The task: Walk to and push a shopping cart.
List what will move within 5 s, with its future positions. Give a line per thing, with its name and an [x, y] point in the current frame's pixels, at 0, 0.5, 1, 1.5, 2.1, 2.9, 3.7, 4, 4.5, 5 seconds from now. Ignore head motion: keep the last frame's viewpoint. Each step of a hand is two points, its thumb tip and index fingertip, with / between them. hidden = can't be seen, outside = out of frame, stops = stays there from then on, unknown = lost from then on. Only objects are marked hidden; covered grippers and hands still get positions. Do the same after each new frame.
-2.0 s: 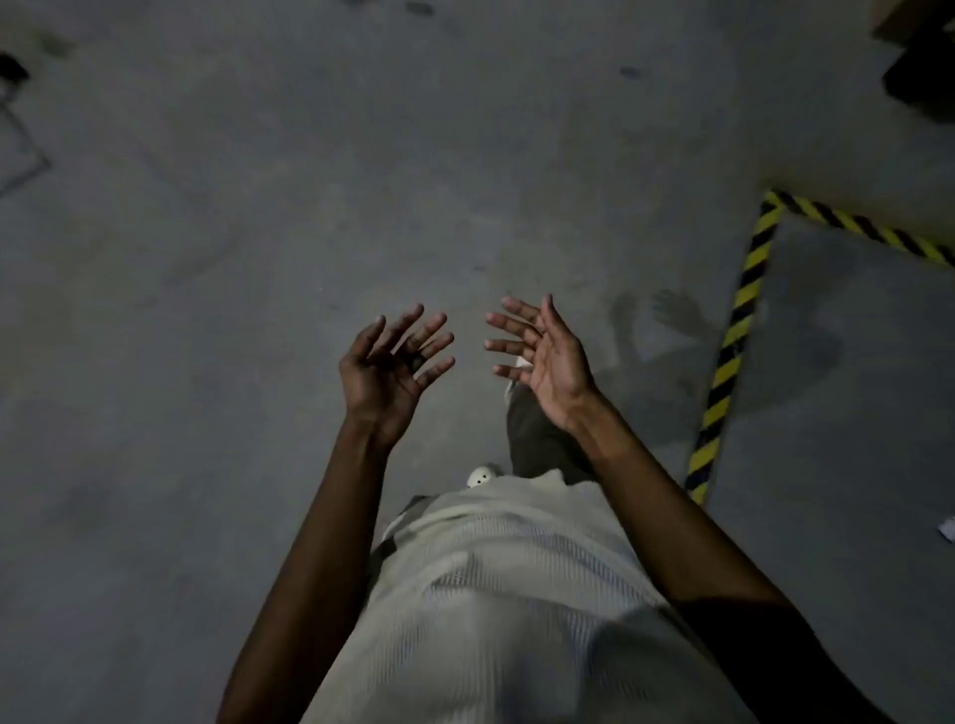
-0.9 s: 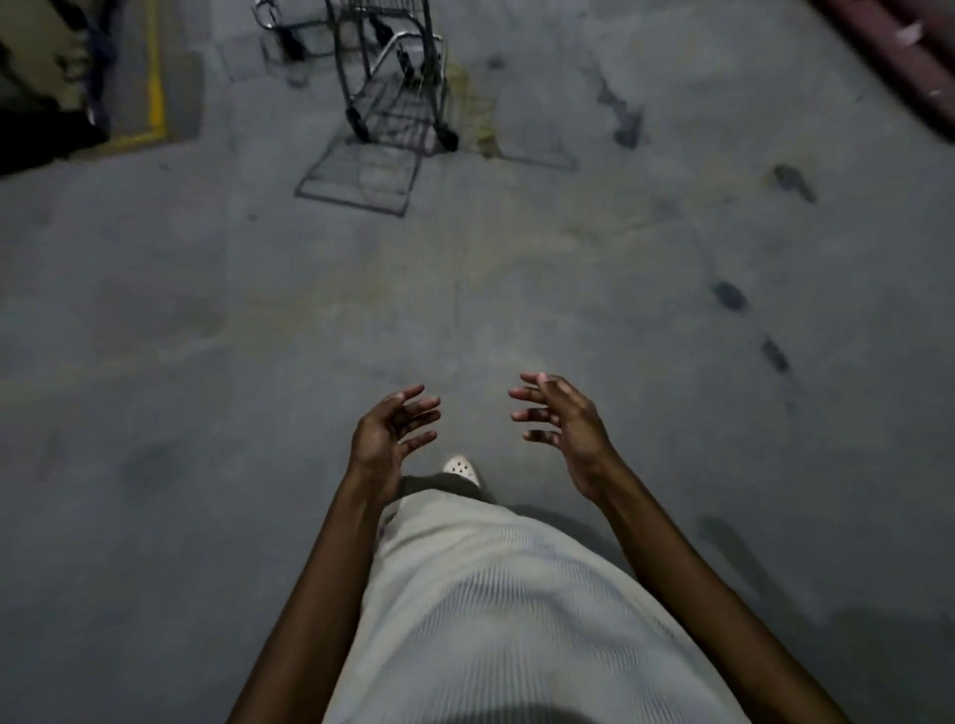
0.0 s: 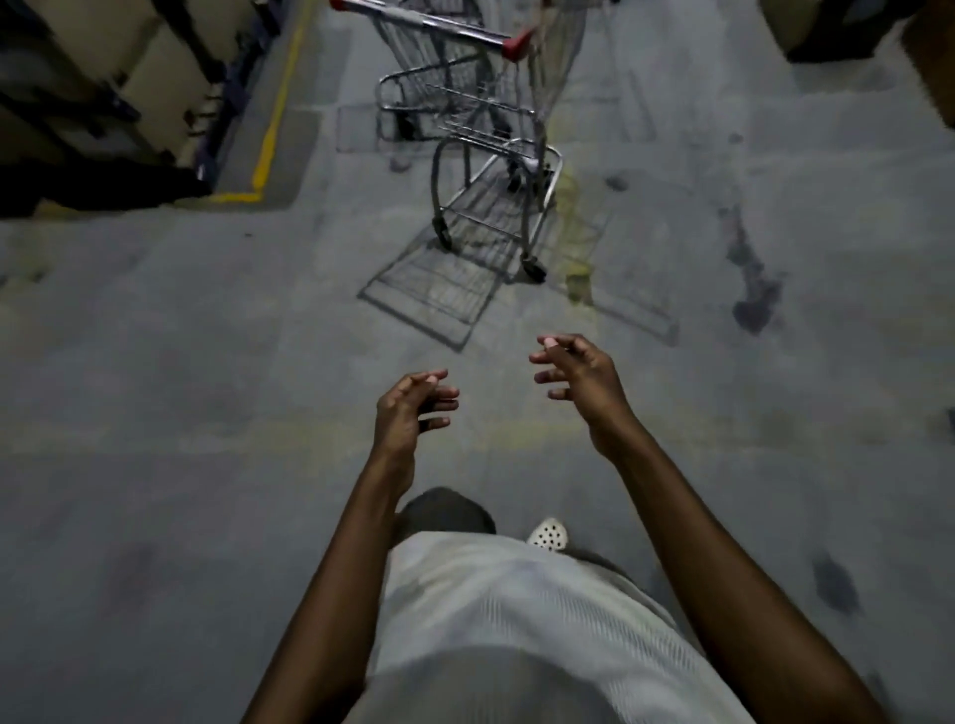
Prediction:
red-cornered shopping cart with white handle label: [495, 112] [495, 112] [495, 112] outside outside outside outside outside outside outside
left hand: [434, 384]/[447, 379] [429, 202]/[439, 203] [415, 54]/[415, 50] [409, 36]/[424, 34] outside outside outside outside outside outside
right hand: [547, 341]/[538, 344] [496, 181]/[493, 187] [451, 58]/[451, 61] [440, 48]/[458, 63] outside/[441, 2] outside outside outside outside outside

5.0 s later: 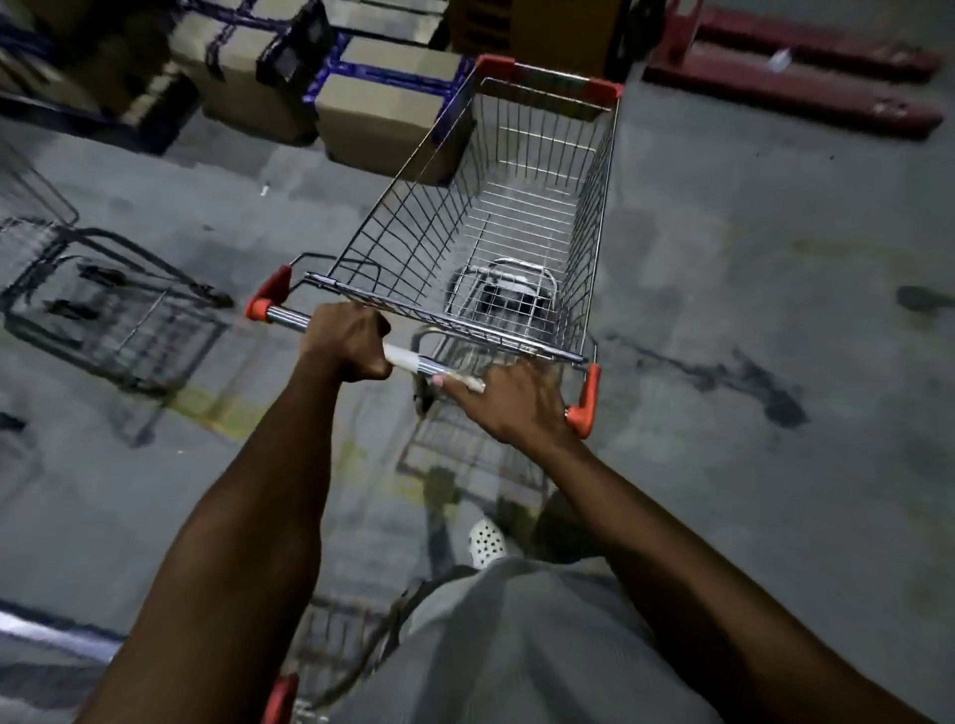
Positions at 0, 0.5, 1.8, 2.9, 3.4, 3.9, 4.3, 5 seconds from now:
red-cornered shopping cart with white handle label: [492, 231] [539, 112] outside outside outside outside outside outside
left hand: [376, 363]/[362, 351] [395, 193]/[394, 188] outside outside outside outside outside outside
right hand: [440, 379]/[489, 386] [435, 210]/[452, 261] outside/[639, 18] outside outside outside outside outside

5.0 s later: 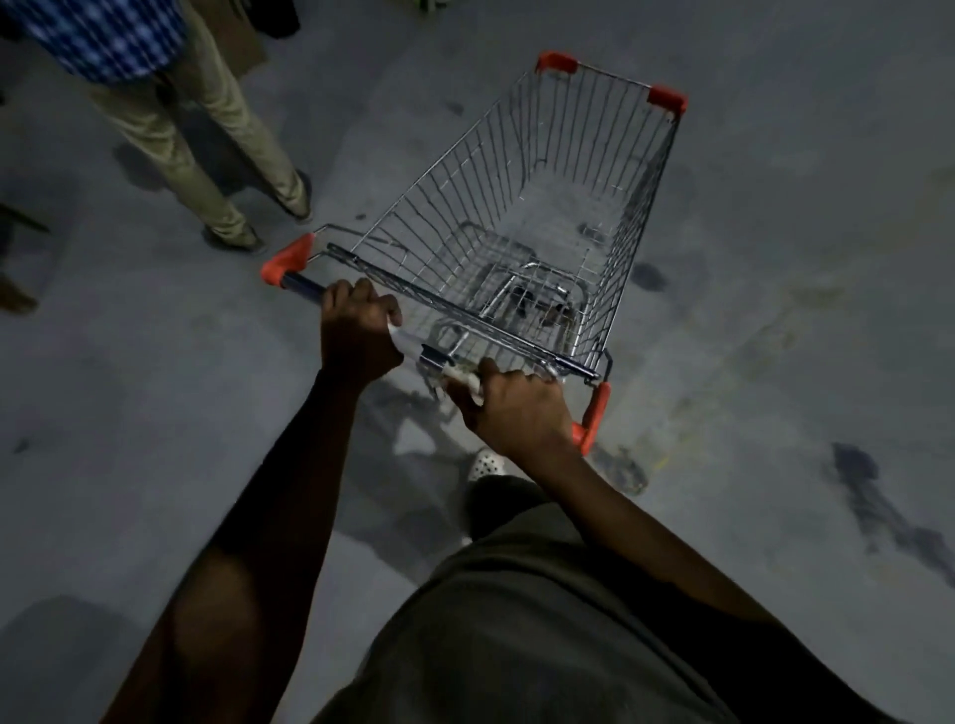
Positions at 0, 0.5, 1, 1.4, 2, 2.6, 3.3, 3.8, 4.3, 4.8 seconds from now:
red-cornered shopping cart with white handle label: [522, 239] [461, 103] outside outside outside outside outside outside outside outside
left hand: [388, 340]/[383, 326] [333, 170]/[334, 160] [324, 63]/[325, 46] outside outside outside outside outside outside outside
right hand: [448, 382]/[484, 375] [359, 182]/[403, 196] [340, 50]/[381, 72] outside/[415, 2] outside outside outside outside outside outside

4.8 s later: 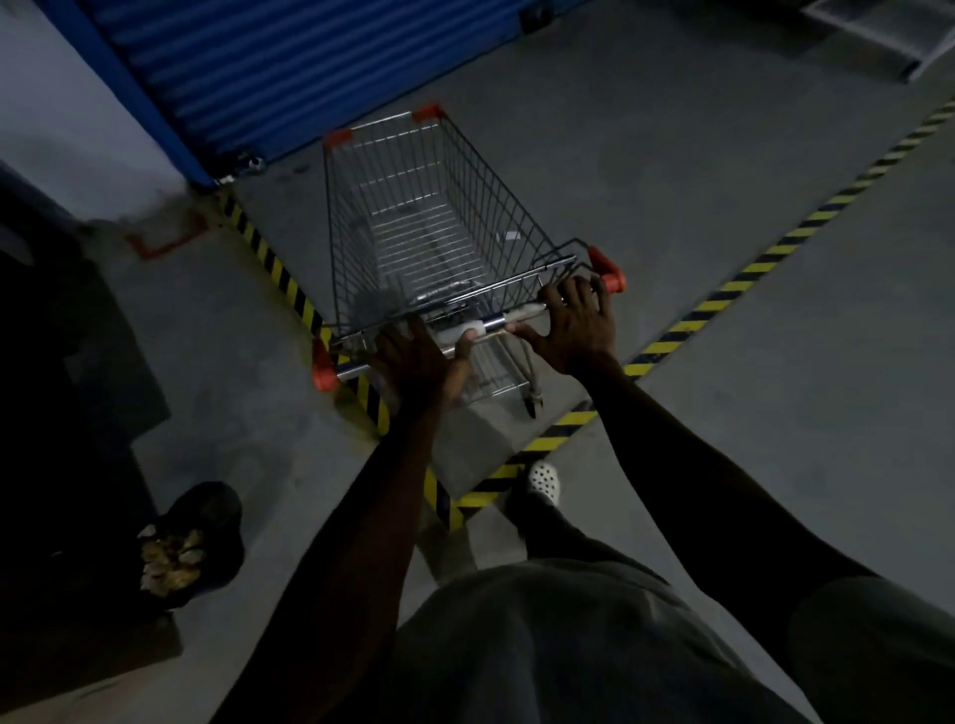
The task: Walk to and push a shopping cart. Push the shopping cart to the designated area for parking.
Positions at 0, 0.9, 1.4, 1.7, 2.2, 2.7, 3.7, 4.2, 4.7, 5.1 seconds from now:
red-cornered shopping cart with white handle label: [430, 246] [428, 188] [423, 203] [423, 203] [423, 203] [423, 203] hidden hidden hidden hidden
left hand: [471, 330]/[410, 321] [504, 279]/[459, 246] [502, 308]/[462, 243] [505, 377]/[497, 309] [562, 536]/[564, 471] [729, 692]/[726, 631] outside unknown
right hand: [512, 318]/[552, 297] [537, 218]/[556, 191] [541, 227]/[558, 205] [557, 328]/[572, 323] [641, 573]/[647, 576] outside outside outside unknown

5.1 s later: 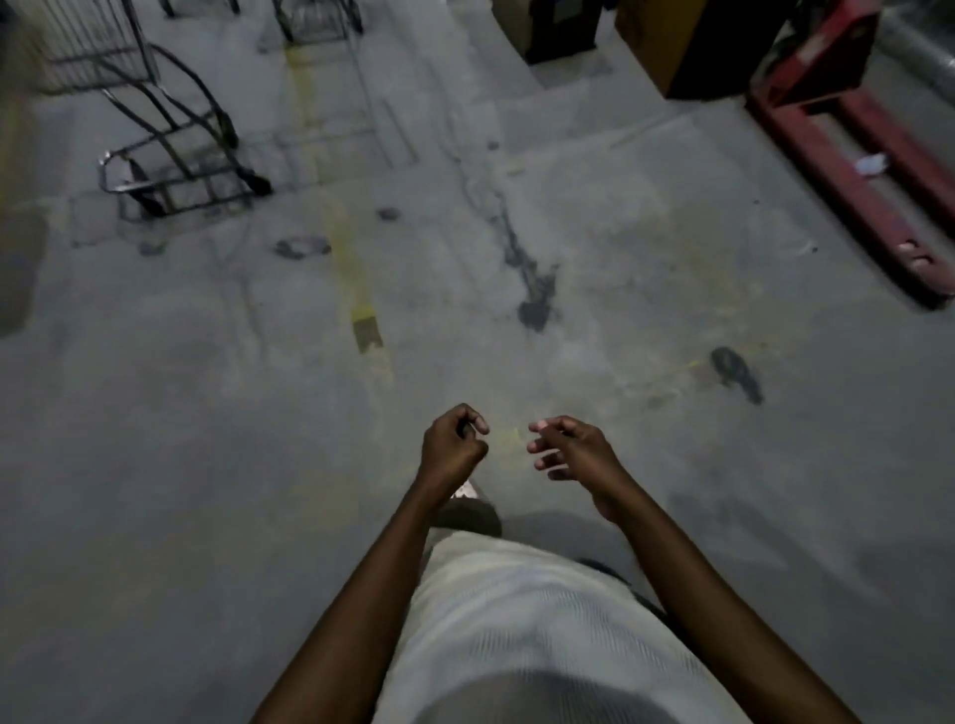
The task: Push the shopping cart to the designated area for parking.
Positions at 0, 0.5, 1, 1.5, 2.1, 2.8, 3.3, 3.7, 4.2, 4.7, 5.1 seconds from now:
red-cornered shopping cart with plain chrome handle: [131, 87] [131, 87] [131, 87] [131, 87] outside outside outside outside outside outside outside
left hand: [475, 459]/[484, 441] [390, 234]/[393, 218] [273, 77]/[274, 55] outside outside outside outside outside outside outside outside
right hand: [540, 426]/[531, 431] [441, 204]/[435, 210] [321, 2]/[318, 10] outside outside outside outside outside outside outside outside

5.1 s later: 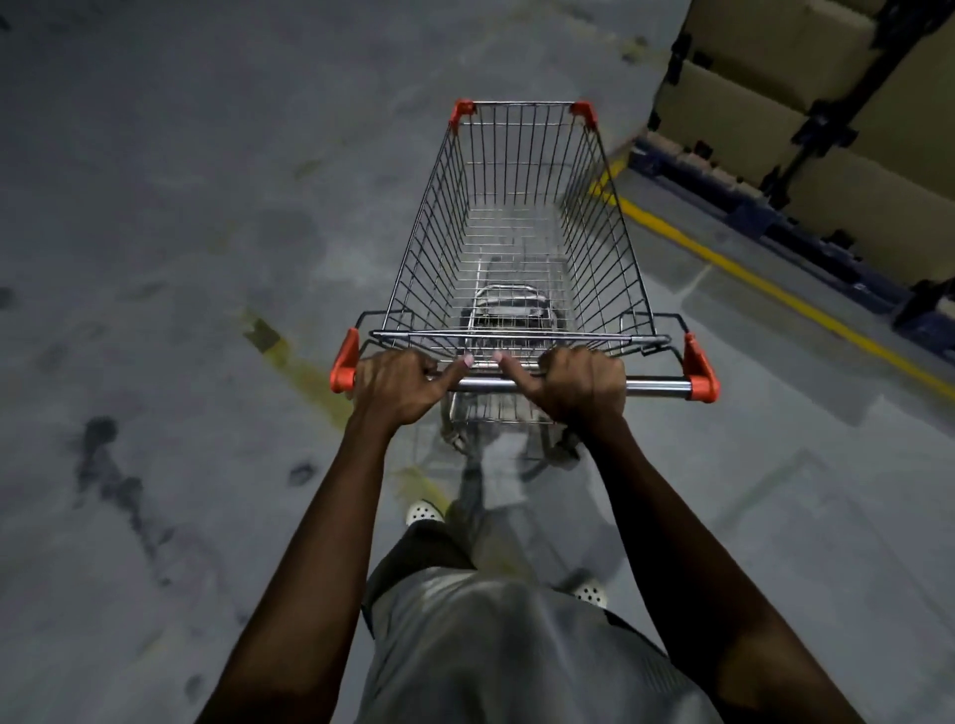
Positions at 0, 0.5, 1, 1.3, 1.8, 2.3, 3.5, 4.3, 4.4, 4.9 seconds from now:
red-cornered shopping cart with plain chrome handle: [515, 251] [388, 165] [339, 81] [311, 33] outside outside outside outside outside outside
left hand: [469, 360]/[416, 396] [382, 249]/[347, 290] [321, 119]/[313, 193] [314, 84]/[299, 149] [263, 22]/[253, 77] outside/[211, 17] outside outside outside outside
right hand: [513, 350]/[566, 377] [431, 233]/[485, 259] [393, 122]/[449, 141] [367, 75]/[418, 89] [312, 11]/[360, 31] outside outside outside outside outside

